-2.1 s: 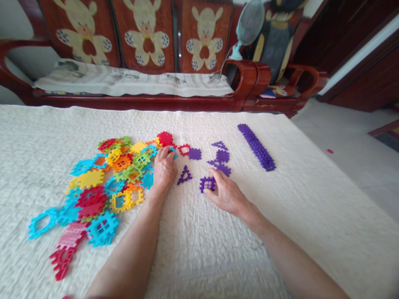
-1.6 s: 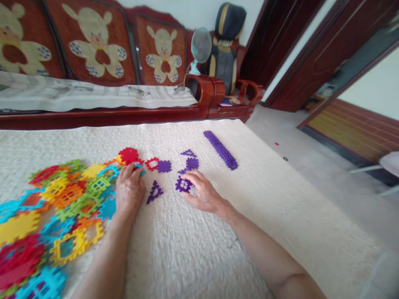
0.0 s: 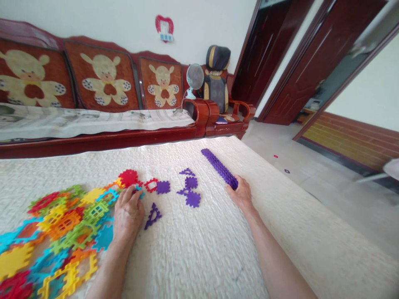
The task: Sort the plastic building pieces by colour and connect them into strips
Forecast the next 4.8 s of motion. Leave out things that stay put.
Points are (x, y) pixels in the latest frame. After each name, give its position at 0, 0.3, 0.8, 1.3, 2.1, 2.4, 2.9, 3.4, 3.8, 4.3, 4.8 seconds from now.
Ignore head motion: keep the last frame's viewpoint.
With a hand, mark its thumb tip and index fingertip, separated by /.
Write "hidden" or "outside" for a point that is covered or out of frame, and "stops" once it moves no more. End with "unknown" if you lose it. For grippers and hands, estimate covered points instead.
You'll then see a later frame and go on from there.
solid purple square piece: (191, 182) (191, 182) (191, 182) (195, 177) (207, 183) (207, 182) (234, 185) (234, 185) hidden hidden hidden
solid purple square piece: (163, 187) (163, 187) (163, 187) (163, 187) (163, 187) (163, 187) (163, 187) (163, 187) (163, 187) (163, 187) (199, 187)
right hand: (228, 185)/(232, 176) (227, 183)/(232, 176) (217, 186)/(216, 176) (201, 181)/(195, 176) (210, 187)/(205, 177) (205, 186)/(206, 175) (231, 189)/(235, 177) (231, 190)/(236, 176) (200, 182)/(194, 176) (167, 193)/(162, 182) (203, 192)/(199, 178)

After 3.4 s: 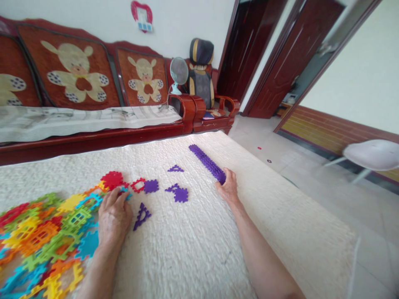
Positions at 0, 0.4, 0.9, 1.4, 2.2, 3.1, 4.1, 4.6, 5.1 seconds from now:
solid purple square piece: (152, 186) (152, 186) (152, 186) (189, 182) (218, 177) hidden hidden hidden hidden
solid purple square piece: (181, 194) (181, 194) (181, 194) (181, 194) (181, 194) (181, 194) (194, 185) (223, 175) (225, 182)
right hand: (219, 182)/(224, 168) (189, 177)/(183, 172) (156, 191)/(150, 181) (193, 187)/(188, 173) (215, 180)/(219, 169) (190, 197)/(185, 186) (190, 190)/(195, 179) (219, 178)/(225, 169) (222, 186)/(226, 175)

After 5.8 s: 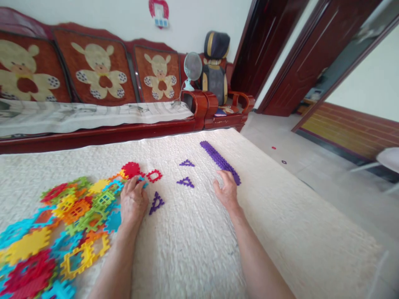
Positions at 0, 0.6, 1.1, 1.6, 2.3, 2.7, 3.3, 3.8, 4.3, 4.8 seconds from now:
purple triangle piece: (186, 182) (198, 182) (196, 183) (229, 173) (234, 182) (235, 181) (237, 186) stops
purple triangle piece: (187, 164) (187, 164) (187, 164) (187, 164) (187, 164) (187, 164) (186, 163) (188, 181) (200, 191) (201, 192)
left hand: (143, 189)/(147, 183) (141, 189)/(147, 183) (142, 190)/(147, 183) (143, 190)/(146, 183) (143, 189)/(145, 183) (142, 190)/(145, 184) (142, 190)/(146, 183) (143, 189)/(147, 183) (145, 204)/(150, 201) (151, 203)/(156, 197)
right hand: (217, 180)/(216, 172) (203, 185)/(196, 176) (194, 187)/(197, 181) (224, 172)/(228, 168) (231, 183)/(235, 176) (231, 182)/(235, 174) (186, 167)/(188, 161) (186, 184)/(185, 178) (198, 199)/(200, 190) (199, 197)/(200, 189)

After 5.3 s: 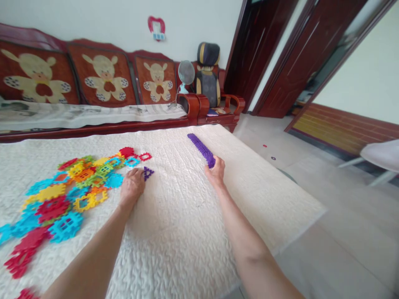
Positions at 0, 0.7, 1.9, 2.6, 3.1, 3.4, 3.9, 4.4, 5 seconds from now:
purple triangle piece: (148, 173) (148, 173) (148, 173) (173, 179) (183, 168) (186, 172) (187, 174) (189, 173) (216, 167)
left hand: (142, 175)/(145, 172) (141, 175)/(145, 173) (150, 176)/(156, 169) (167, 182)/(168, 181) (165, 177)/(166, 170) (158, 175)/(162, 172) stops
right hand: (206, 166)/(211, 157) (210, 170)/(213, 159) (191, 173)/(186, 166) (188, 177)/(182, 173) (187, 172)/(184, 169) (185, 177)/(185, 165) (190, 179)/(185, 170) (189, 179)/(187, 170) (214, 169)/(219, 163)

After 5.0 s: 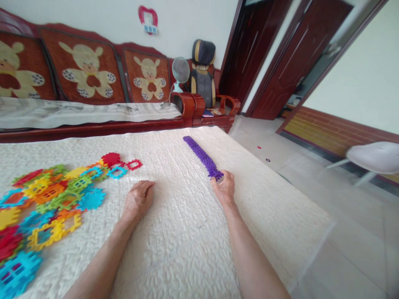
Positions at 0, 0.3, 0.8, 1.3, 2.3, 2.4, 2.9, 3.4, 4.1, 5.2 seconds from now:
heap of multicoloured building pieces: (44, 204) (44, 204) (44, 204) (44, 204) (44, 204) (44, 204) (44, 204) (44, 204) (44, 204) (66, 201)
left hand: (151, 187)/(155, 186) (150, 188)/(155, 186) (151, 187)/(155, 186) (151, 188)/(155, 186) (150, 188)/(156, 186) (150, 188)/(156, 186) (150, 188)/(157, 185) (151, 188)/(158, 184) (37, 221)/(52, 209) (45, 218)/(56, 203)
right hand: (214, 178)/(220, 171) (214, 177)/(220, 171) (212, 179)/(217, 170) (212, 179)/(216, 171) (213, 180)/(217, 170) (212, 180)/(216, 169) (198, 179)/(197, 172) (192, 182)/(190, 177) (193, 181)/(191, 179) outside

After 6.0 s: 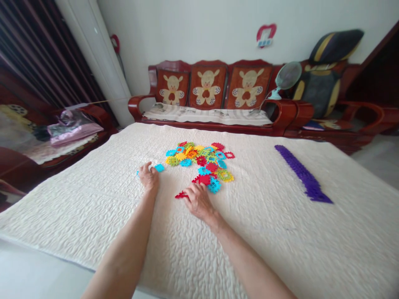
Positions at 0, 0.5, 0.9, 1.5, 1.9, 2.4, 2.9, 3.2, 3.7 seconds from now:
red triangle piece: (183, 195) (202, 179) (214, 176) (219, 170) stops
light blue square frame piece: (142, 172) (181, 161) (185, 161) stops
light blue window piece: (214, 186) (216, 180) (230, 175) (233, 167) (233, 164) (235, 159) stops
heap of multicoloured building pieces: (201, 161) (207, 160) (209, 157) (211, 154) stops
left hand: (152, 169)/(152, 164) (193, 160)/(193, 157) (209, 157)/(211, 154) (216, 155)/(218, 153) (216, 156)/(217, 153) (211, 150)/(214, 151) (205, 151)/(208, 150) stops
right hand: (184, 198)/(183, 195) (212, 180)/(211, 173) (224, 174)/(224, 169) (227, 170)/(227, 165) (229, 170)/(228, 165) (231, 168)/(229, 164) (231, 168)/(229, 166) stops

